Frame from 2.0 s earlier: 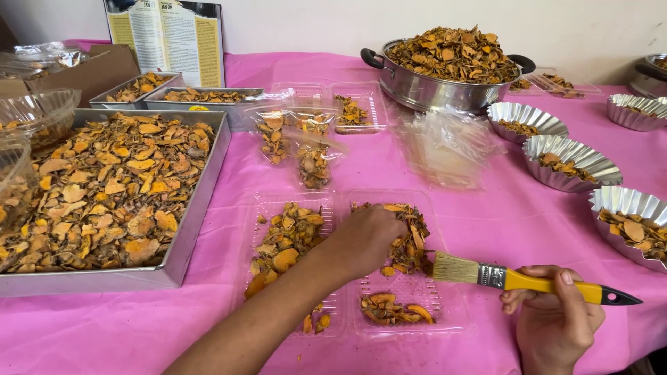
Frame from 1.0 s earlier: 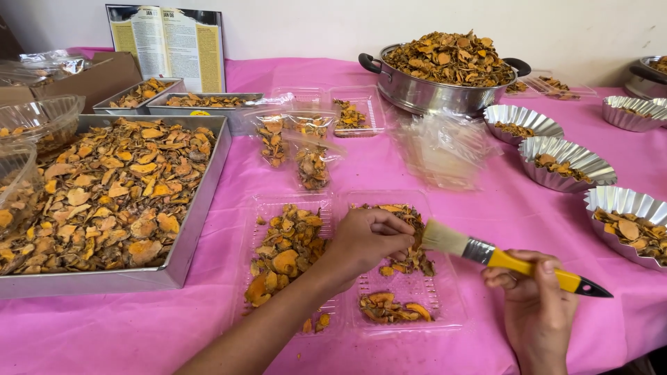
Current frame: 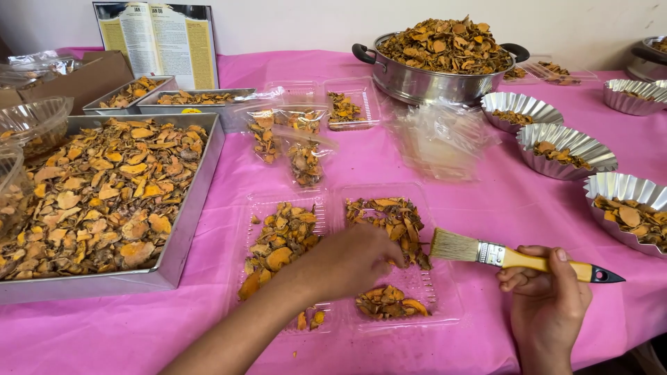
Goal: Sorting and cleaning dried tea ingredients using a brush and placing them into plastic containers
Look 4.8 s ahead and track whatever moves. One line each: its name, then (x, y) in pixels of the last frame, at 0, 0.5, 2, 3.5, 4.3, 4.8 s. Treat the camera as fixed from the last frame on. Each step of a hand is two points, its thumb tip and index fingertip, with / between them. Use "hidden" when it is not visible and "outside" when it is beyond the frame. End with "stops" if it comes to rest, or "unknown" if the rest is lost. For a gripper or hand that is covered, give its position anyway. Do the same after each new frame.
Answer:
yellow-handled paintbrush: (523, 259) (523, 261) (524, 262) (507, 246) (543, 249) (538, 254)
small round dried turmeric slice: hidden hidden hidden (408, 225) (426, 265) (418, 284)
left hand: (384, 262)/(402, 269) (391, 239)/(392, 230) (393, 250)/(369, 251) (401, 224)/(406, 218) (421, 260)/(429, 264) (378, 273)/(381, 245)
right hand: (556, 254)/(525, 255) (556, 257)/(524, 264) (557, 256)/(526, 268) (544, 246)/(515, 238) (580, 257)/(569, 252) (575, 257)/(561, 255)

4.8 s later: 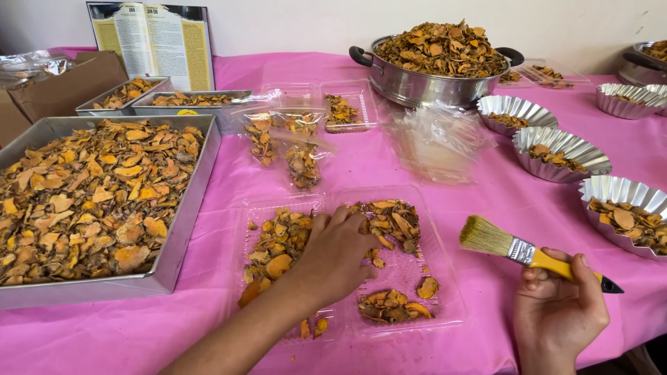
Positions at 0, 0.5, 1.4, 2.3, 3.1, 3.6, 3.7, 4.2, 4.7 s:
yellow-handled paintbrush: (539, 257) (533, 260) (508, 267) (512, 263) (467, 240) (463, 242) (459, 238) (571, 220) (480, 267)
left hand: (379, 277)/(381, 249) (362, 239)/(362, 251) (343, 211)/(351, 217) (310, 224)/(329, 220) (398, 247)/(412, 242) (383, 262)/(408, 246) (397, 255)/(406, 247) (415, 253)/(410, 206) (418, 270)/(399, 215)
right hand: (576, 261)/(562, 259) (573, 259)/(557, 260) (544, 259)/(517, 260) (546, 255)/(527, 258) unknown

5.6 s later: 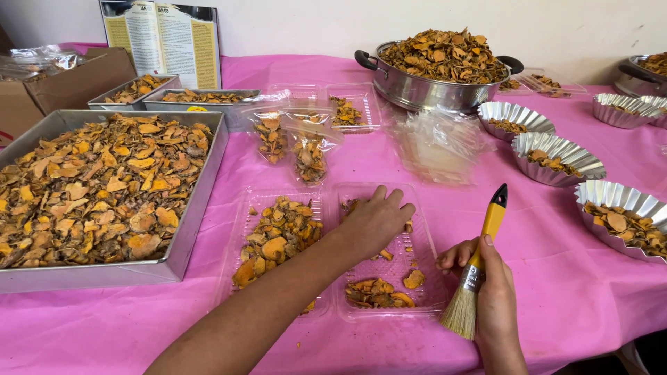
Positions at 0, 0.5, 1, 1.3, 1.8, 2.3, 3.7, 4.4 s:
left hand: (386, 224)/(399, 217) (357, 195)/(382, 186) (301, 196)/(304, 178) (343, 209)/(338, 203) (390, 229)/(378, 210) (354, 205)/(374, 194) (314, 215)/(313, 214) (283, 213)/(282, 214)

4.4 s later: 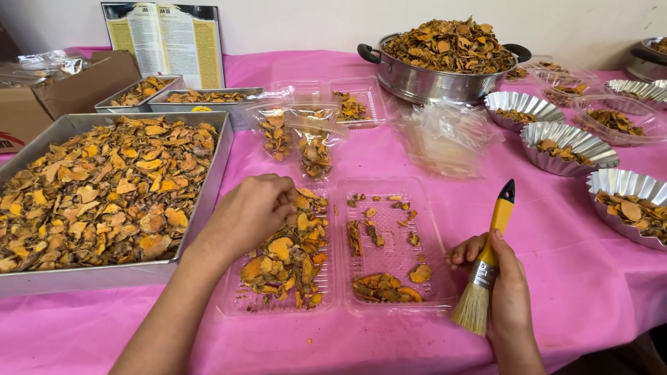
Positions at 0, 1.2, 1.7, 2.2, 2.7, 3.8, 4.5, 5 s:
yellow-handled paintbrush: (488, 258) (485, 201) (477, 200) (485, 203) (496, 208) (471, 220) (479, 218) (485, 212)
narrow dried turmeric slice: hidden (383, 199) (391, 204) (398, 208) (383, 261) stops
oval dried turmeric slice: hidden hidden hidden hidden hidden (376, 216) (385, 220) (398, 214)
left hand: (290, 210)/(289, 211) (377, 202)/(378, 196) (385, 212)/(388, 206) (385, 210)/(386, 200) (313, 193)/(318, 194) (377, 214)/(386, 219) (376, 208)/(385, 203) (382, 199)/(386, 194)
right hand: (493, 233)/(471, 259) (483, 197)/(472, 188) (478, 199)/(466, 190) (491, 201)/(473, 194) (504, 203)/(488, 198) (461, 219)/(451, 207) (468, 213)/(459, 202) (488, 213)/(471, 201)

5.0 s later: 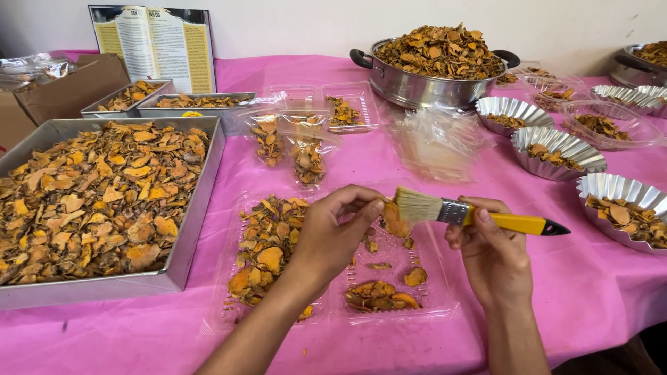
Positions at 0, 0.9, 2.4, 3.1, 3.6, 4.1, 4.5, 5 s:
yellow-handled paintbrush: (480, 217) (500, 229) (465, 233) (469, 243) (474, 235) (473, 240) (458, 257) (506, 229)
oval dried turmeric slice: (394, 219) (378, 252) stops
large round dried turmeric slice: (270, 258) hidden (382, 220) (380, 229) (388, 226) (392, 242) (387, 237) (400, 244)
left hand: (378, 204)/(382, 199) (343, 222)/(355, 215) (374, 230)/(372, 228) (374, 233)/(374, 228) (378, 237)/(378, 230) (383, 239)/(388, 232) (378, 229)/(384, 225) (298, 254)/(308, 237)
right hand: (483, 217)/(466, 206) (517, 224)/(495, 213) (455, 234)/(446, 220) (469, 234)/(458, 226) (472, 229)/(458, 222) (482, 232)/(462, 223) (463, 244)/(444, 238) (518, 225)/(500, 215)

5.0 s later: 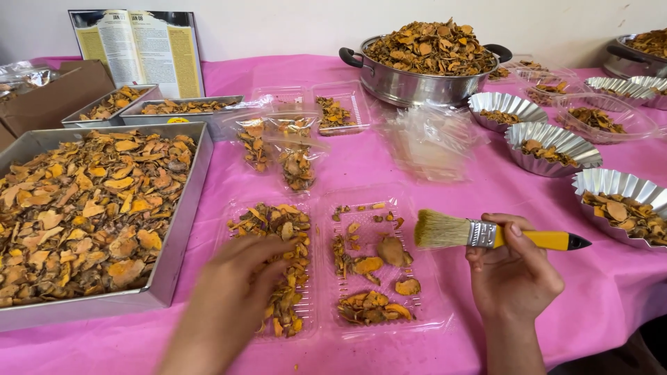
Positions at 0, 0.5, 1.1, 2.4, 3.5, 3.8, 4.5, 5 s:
yellow-handled paintbrush: (502, 235) (495, 239) (455, 252) (472, 251) (476, 267) (474, 266) (460, 247) (459, 247)
large orange dried turmeric slice: (226, 293) (227, 288) (363, 282) (376, 248) (376, 272) stops
small dried turmeric piece: hidden hidden hidden hidden hidden hidden (348, 258) (361, 251)
left hand: (285, 268)/(295, 250) (232, 309)/(229, 268) (349, 265)/(354, 249) (366, 265)/(365, 246) (257, 260)/(247, 246) (238, 249)/(243, 241) (338, 264)/(343, 263) (356, 265)/(360, 268)
right hand: (514, 231)/(495, 221) (502, 235)/(485, 228) (450, 249)/(431, 236) (476, 248)/(458, 240) (488, 257)/(461, 256) (483, 254)/(457, 254) (457, 243)/(438, 234) (453, 244)/(435, 234)

